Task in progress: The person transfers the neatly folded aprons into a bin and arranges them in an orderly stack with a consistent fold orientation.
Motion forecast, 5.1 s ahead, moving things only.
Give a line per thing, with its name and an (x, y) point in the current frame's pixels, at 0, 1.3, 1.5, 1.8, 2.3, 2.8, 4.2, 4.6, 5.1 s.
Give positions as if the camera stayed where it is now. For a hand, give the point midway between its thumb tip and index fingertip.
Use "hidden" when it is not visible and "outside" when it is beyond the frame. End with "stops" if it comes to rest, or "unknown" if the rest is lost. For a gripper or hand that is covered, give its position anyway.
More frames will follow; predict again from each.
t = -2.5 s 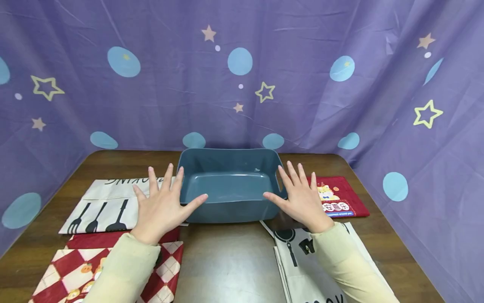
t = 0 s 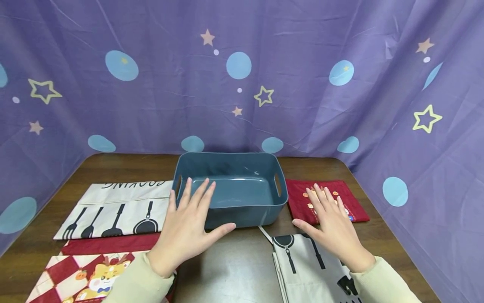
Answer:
left hand: (219, 204) (242, 217) (244, 218) (245, 219) (252, 226) (257, 231) (272, 248) (277, 255) (278, 259)
right hand: (295, 206) (312, 213) (313, 214) (315, 215) (317, 220) (322, 223) (335, 230) (340, 231) (344, 232)

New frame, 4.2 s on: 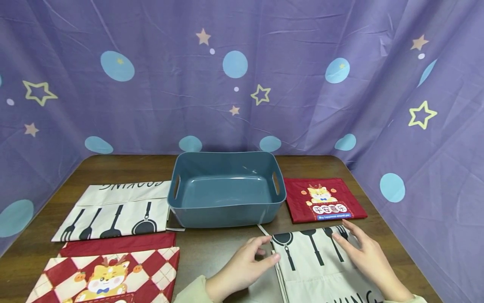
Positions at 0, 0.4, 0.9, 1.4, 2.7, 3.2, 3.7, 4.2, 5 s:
folded white COOKING apron with black utensil print: (324, 268) (324, 268) (324, 268) (324, 268) (325, 269) (325, 269) (326, 270) (324, 270) (319, 259)
left hand: (271, 246) (275, 253) (277, 257) (276, 260) (273, 264) (274, 262) (280, 272) (281, 273) (273, 260)
right hand: (333, 227) (338, 228) (342, 229) (345, 232) (351, 242) stops

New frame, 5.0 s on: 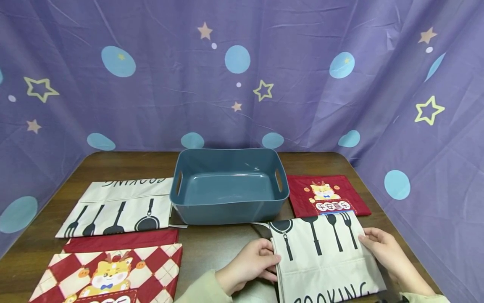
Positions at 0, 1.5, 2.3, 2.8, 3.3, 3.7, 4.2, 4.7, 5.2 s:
folded white COOKING apron with black utensil print: (322, 258) (316, 240) (307, 233) (299, 228) (293, 225) (285, 220) (277, 218) (269, 215) (261, 213)
left hand: (276, 257) (269, 234) (255, 224) (246, 217) (238, 213) (231, 209) (224, 206) (215, 203) (207, 198)
right hand: (354, 233) (348, 216) (341, 209) (334, 204) (328, 201) (322, 198) (315, 195) (309, 192) (301, 191)

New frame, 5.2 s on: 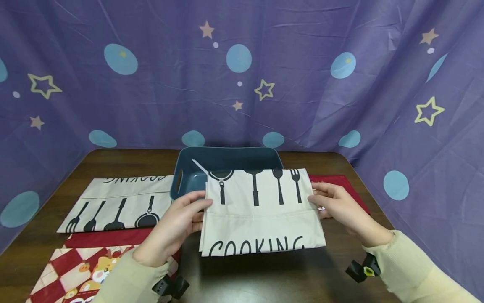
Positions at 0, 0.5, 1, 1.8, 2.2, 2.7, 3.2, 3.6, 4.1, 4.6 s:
folded white COOKING apron with black utensil print: (260, 210) (253, 208) (246, 206) (238, 202) (236, 198) (235, 193) (233, 187) (233, 181) (232, 174) (232, 168)
left hand: (207, 196) (200, 194) (193, 192) (186, 188) (185, 185) (184, 181) (183, 173) (184, 167) (184, 160) (185, 152)
right hand: (300, 190) (292, 190) (286, 188) (281, 183) (278, 180) (276, 176) (274, 170) (273, 166) (271, 159) (272, 153)

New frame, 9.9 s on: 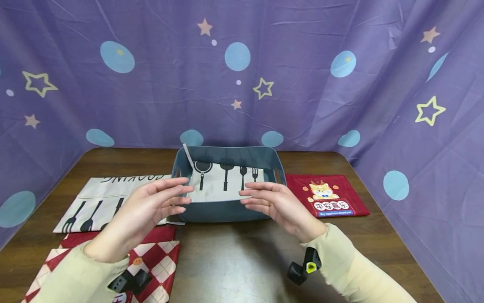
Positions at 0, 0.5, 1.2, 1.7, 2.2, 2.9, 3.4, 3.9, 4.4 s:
left hand: (181, 183) (178, 192) (169, 208) (170, 213) (159, 220) (145, 225) (134, 229) (123, 229) (118, 231)
right hand: (244, 188) (239, 196) (238, 206) (234, 214) (231, 220) (224, 227) (220, 229) (213, 233) (207, 236)

